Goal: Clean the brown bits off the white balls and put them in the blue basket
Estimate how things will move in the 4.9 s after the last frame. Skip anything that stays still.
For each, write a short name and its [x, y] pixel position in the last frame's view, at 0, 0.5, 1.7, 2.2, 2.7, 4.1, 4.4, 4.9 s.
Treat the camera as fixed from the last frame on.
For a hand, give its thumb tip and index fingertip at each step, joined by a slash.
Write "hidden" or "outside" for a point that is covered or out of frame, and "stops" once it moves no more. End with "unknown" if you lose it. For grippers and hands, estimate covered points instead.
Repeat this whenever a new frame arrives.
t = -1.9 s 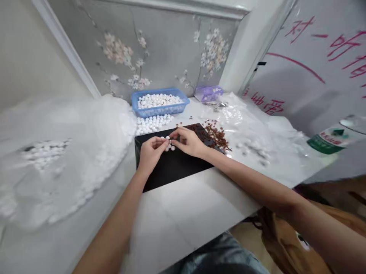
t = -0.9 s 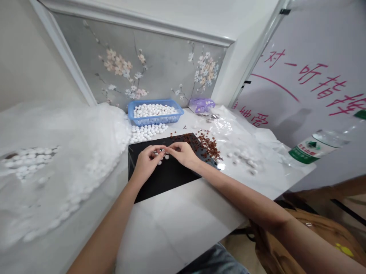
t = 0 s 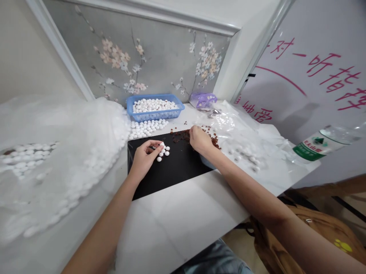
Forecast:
small white ball: [162, 144] [162, 144] [163, 144] [163, 145] [162, 145] [166, 128] hidden hidden
left hand: [164, 146]/[163, 143] [164, 146]/[163, 144] [164, 147]/[163, 144] [164, 147]/[163, 144] [163, 148]/[163, 144] [169, 153]/[168, 151] [171, 154]/[168, 150] [167, 148]/[164, 146]
right hand: [193, 134]/[191, 133] [180, 135]/[181, 133] [166, 143]/[167, 145] [166, 145]/[167, 145] [166, 145]/[171, 148] [165, 128]/[167, 128] [168, 143]/[169, 146] [175, 140]/[177, 143]

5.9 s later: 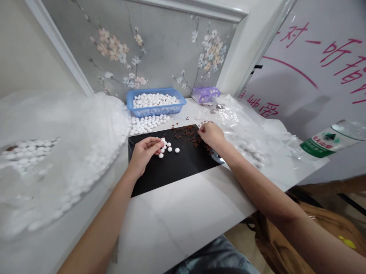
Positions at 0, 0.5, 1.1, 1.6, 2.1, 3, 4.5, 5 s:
small white ball: [163, 140] [163, 140] [163, 140] [164, 142] [167, 144] [169, 146] [159, 122] hidden
left hand: [166, 143]/[163, 142] [164, 142]/[162, 141] [165, 144]/[163, 141] [166, 144]/[165, 140] [168, 147]/[167, 143] [167, 149]/[166, 147] [166, 150]/[168, 146] [164, 142]/[159, 133]
right hand: [202, 132]/[200, 134] [196, 127]/[194, 129] [178, 139]/[178, 139] [173, 140]/[173, 141] [171, 144]/[176, 142] [168, 149]/[173, 146] [159, 125]/[158, 122] [156, 129]/[159, 133]

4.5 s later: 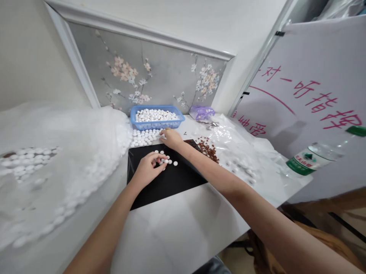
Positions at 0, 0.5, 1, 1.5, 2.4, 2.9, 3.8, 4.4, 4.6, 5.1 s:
small white ball: hidden [162, 151] [165, 153] [164, 153] [164, 153] [165, 153] [169, 157] stops
left hand: [167, 163]/[169, 159] [166, 156]/[161, 146] [166, 156]/[165, 153] [166, 155]/[164, 152] [166, 155]/[164, 153] [167, 156]/[166, 153] [168, 159]/[168, 157] stops
right hand: [161, 138]/[160, 136] [160, 143]/[161, 147] [172, 147]/[175, 150] [192, 150]/[188, 148] [186, 144]/[188, 143] [176, 148]/[176, 149] [172, 153]/[170, 154] [168, 161]/[168, 154] stops

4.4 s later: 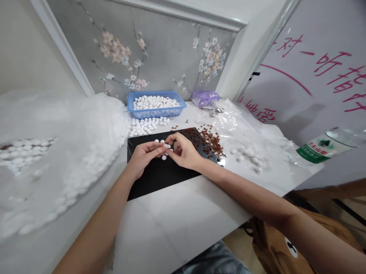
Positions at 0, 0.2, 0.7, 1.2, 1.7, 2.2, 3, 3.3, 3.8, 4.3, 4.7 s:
small white ball: [166, 145] [166, 146] [165, 146] [165, 147] [166, 144] [166, 141] [167, 147] [165, 150] [166, 127] hidden hidden
left hand: [166, 148]/[166, 146] [165, 149]/[165, 146] [165, 149]/[165, 146] [166, 148]/[165, 146] [165, 148]/[164, 144] [164, 144]/[161, 141] [166, 149]/[165, 147] [166, 152]/[166, 149] [163, 150]/[162, 150] [156, 150]/[159, 147] [169, 152]/[172, 141]
right hand: [167, 151]/[166, 143] [167, 150]/[166, 144] [165, 150]/[165, 145] [166, 150]/[165, 145] [166, 148]/[167, 148] [163, 147]/[167, 146] [165, 153]/[168, 147] [165, 154]/[169, 155] [166, 130]/[165, 125] [168, 131]/[170, 131] [170, 148]/[170, 150]

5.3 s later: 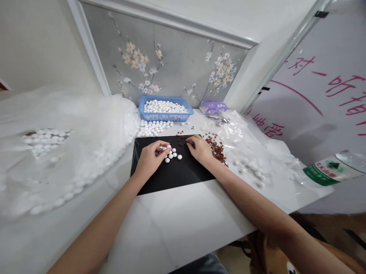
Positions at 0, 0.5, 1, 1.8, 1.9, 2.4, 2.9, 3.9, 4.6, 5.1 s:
small white ball: [169, 148] [170, 147] [176, 150] [175, 150] [175, 150] [175, 151] [192, 123] [197, 125] stops
left hand: [171, 148]/[170, 147] [172, 149]/[170, 147] [177, 151]/[175, 150] [175, 150]/[176, 149] [175, 150]/[176, 149] [175, 151]/[176, 149] [164, 144]/[159, 143] [173, 154]/[174, 145] [175, 153]/[174, 149] [179, 152]/[178, 148]
right hand: [189, 143]/[186, 141] [189, 139]/[188, 141] [180, 145]/[180, 145] [177, 152]/[178, 148] [176, 154]/[178, 148] [174, 153]/[179, 154] [191, 125]/[191, 122] [171, 148]/[176, 150] [242, 155]/[240, 152] [206, 147]/[206, 150]

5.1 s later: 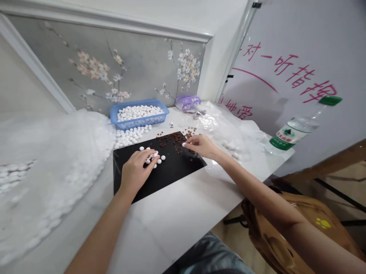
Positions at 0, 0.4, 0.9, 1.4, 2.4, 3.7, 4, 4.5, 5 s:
small white ball: [184, 145] [151, 153] [153, 158] [164, 156] [166, 154] [166, 155] [166, 157] [165, 154] [161, 153]
left hand: [158, 156]/[157, 153] [149, 154]/[153, 153] [149, 150]/[155, 167] [162, 153]/[169, 160] [166, 155]/[169, 156] [166, 157]/[169, 158] [167, 158]/[170, 162] [165, 155]/[167, 160] [161, 153]/[166, 154]
right hand: [184, 144]/[186, 148] [155, 170]/[153, 170] [180, 150]/[177, 148] [173, 148]/[173, 150] [171, 155]/[171, 150] [169, 159]/[170, 155] [168, 160]/[163, 156] [167, 157]/[163, 154] [170, 159]/[169, 161]

